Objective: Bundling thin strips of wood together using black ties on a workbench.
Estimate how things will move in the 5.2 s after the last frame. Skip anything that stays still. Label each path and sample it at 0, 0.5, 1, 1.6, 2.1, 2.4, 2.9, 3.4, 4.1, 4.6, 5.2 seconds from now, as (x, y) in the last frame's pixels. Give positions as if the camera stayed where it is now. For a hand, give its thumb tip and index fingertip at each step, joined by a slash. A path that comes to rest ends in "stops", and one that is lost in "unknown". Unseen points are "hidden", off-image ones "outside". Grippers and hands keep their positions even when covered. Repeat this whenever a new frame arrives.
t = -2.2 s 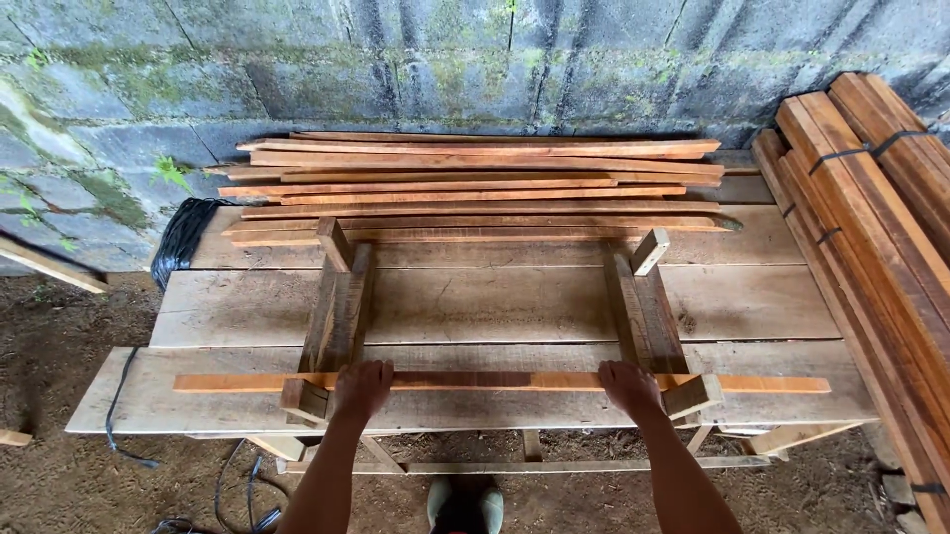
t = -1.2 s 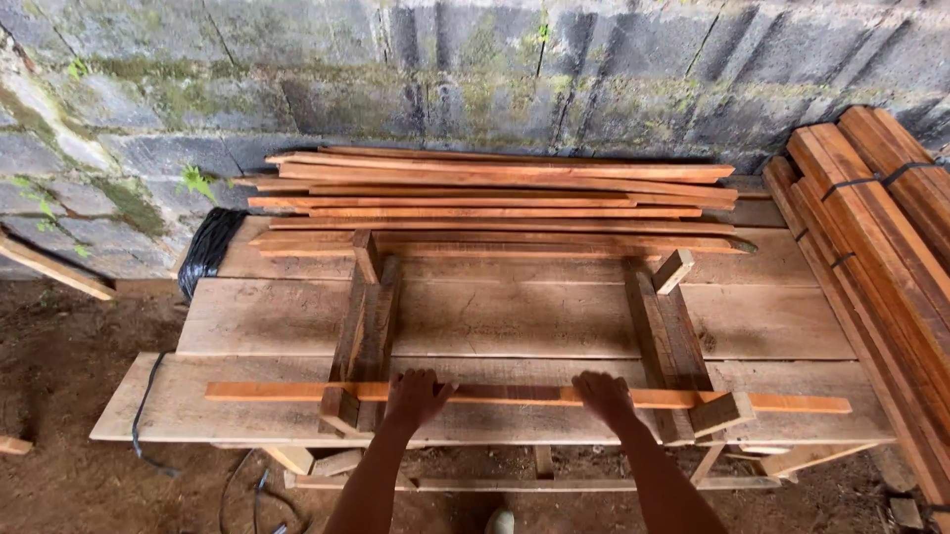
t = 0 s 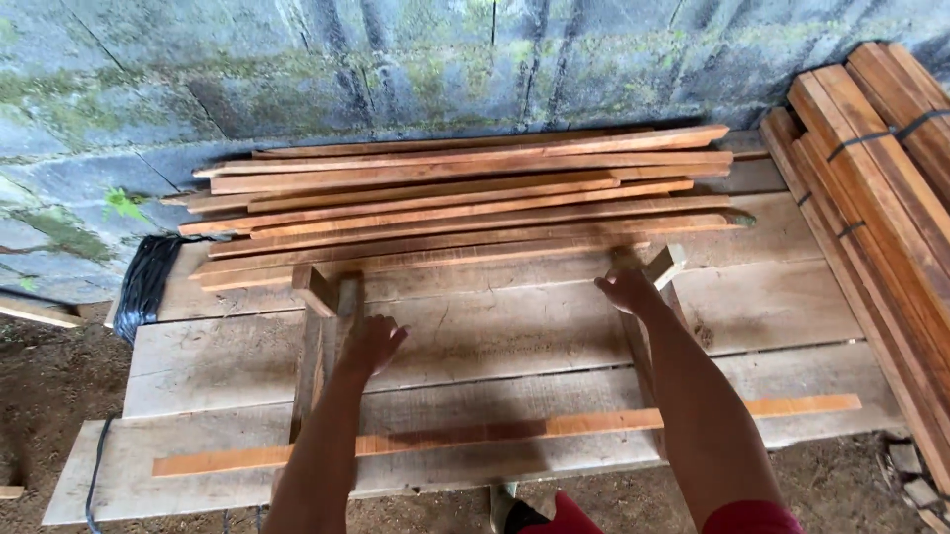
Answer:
medium-length orange wood strip: (475, 209) (475, 209) (475, 209) (475, 209) (480, 210) (480, 214) (489, 217) (485, 219) (494, 247) (486, 316) (489, 371)
left hand: (408, 328)/(393, 335) (396, 268)/(380, 265) (411, 244)/(401, 222) (416, 234)/(406, 210) (409, 232)/(401, 215) (407, 228)/(402, 213) (407, 228)/(409, 209) (400, 232)/(399, 211) (394, 263)/(392, 244) (398, 327)/(394, 309) (423, 389)/(405, 363)
right hand: (595, 284)/(605, 289) (578, 244)/(581, 242) (560, 211)/(556, 198) (540, 209)/(551, 190) (537, 202)/(548, 186) (539, 209)/(550, 193) (545, 213)/(550, 208) (551, 219)/(555, 201) (580, 254)/(583, 243) (589, 317)/(594, 306) (555, 376)/(568, 349)

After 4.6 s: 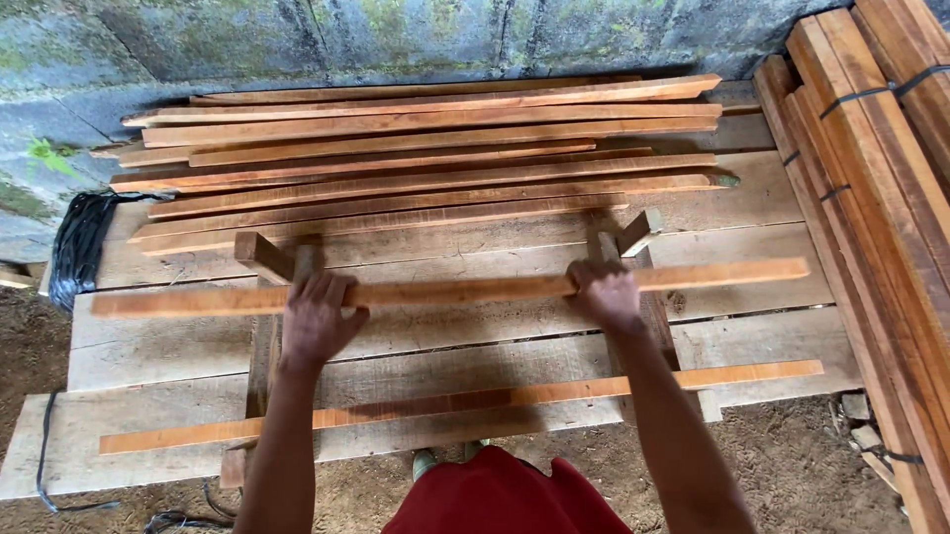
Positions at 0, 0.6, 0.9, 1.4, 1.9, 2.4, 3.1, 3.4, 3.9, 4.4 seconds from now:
medium-length orange wood strip: (457, 291) (460, 349) (463, 343) (458, 397) (464, 394) (464, 391) (466, 370) (464, 371) (456, 344) (465, 370)
left hand: (357, 304)/(352, 285) (387, 372)/(368, 343) (380, 368)/(369, 346) (376, 420)/(361, 395) (369, 419)/(366, 397) (409, 418)/(407, 399) (386, 390)/(377, 371) (406, 396)/(384, 374) (377, 362)/(364, 347) (391, 396)/(376, 372)
right hand: (570, 291)/(576, 280) (532, 355)/(546, 325) (538, 348)/(550, 328) (544, 397)/(555, 373) (564, 409)/(566, 380) (547, 400)/(543, 382) (569, 382)/(570, 357) (548, 402)/(564, 356) (575, 352)/(579, 337) (575, 389)/(589, 356)

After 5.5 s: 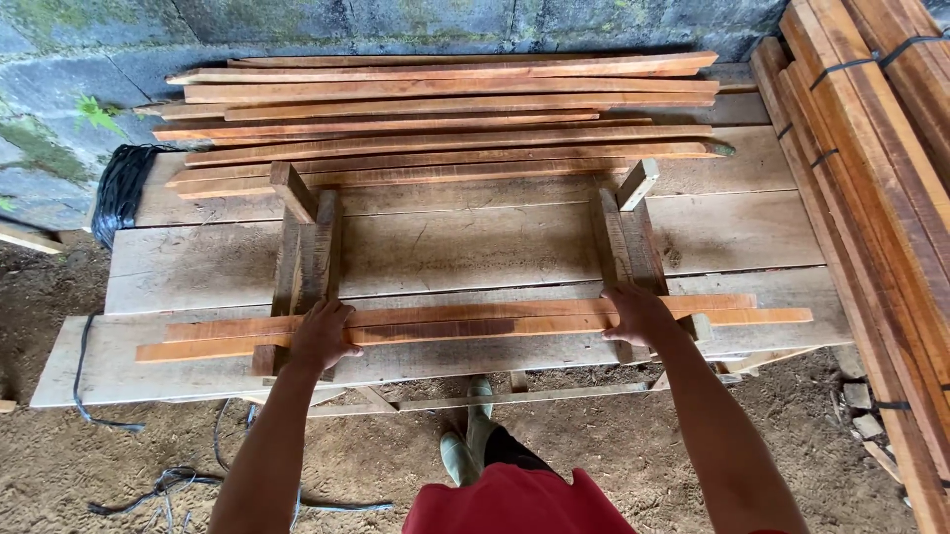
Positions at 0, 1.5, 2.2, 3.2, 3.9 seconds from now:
shorter tan wood strip with saw marks: (408, 175) (408, 175) (408, 175) (408, 185) (429, 140)
left hand: (359, 353)/(353, 312) (372, 209)/(369, 183) (358, 178)/(356, 160) (367, 205)/(363, 179) (394, 159)/(377, 136)
right hand: (607, 340)/(606, 297) (556, 188)/(556, 163) (550, 150)/(549, 136) (534, 186)/(540, 161) (539, 142)/(554, 112)

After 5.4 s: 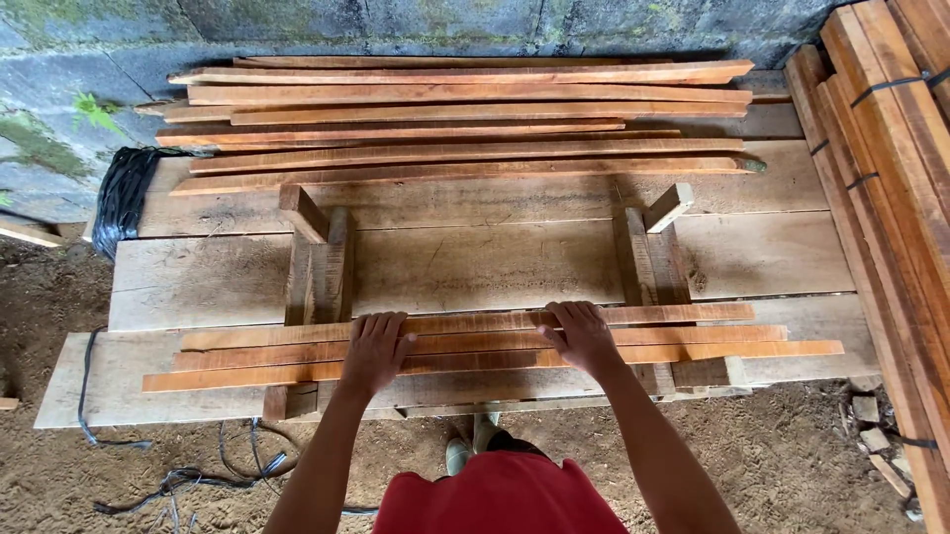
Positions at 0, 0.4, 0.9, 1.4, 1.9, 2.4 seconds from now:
left hand: (414, 335)/(404, 313) (427, 374)/(400, 315) (383, 383)/(369, 322) (423, 356)/(397, 326) (393, 287)/(390, 280) (379, 222)/(376, 207)
right hand: (542, 329)/(548, 306) (538, 369)/(544, 305) (571, 372)/(580, 308) (538, 341)/(550, 315) (544, 252)/(558, 257) (560, 197)/(563, 193)

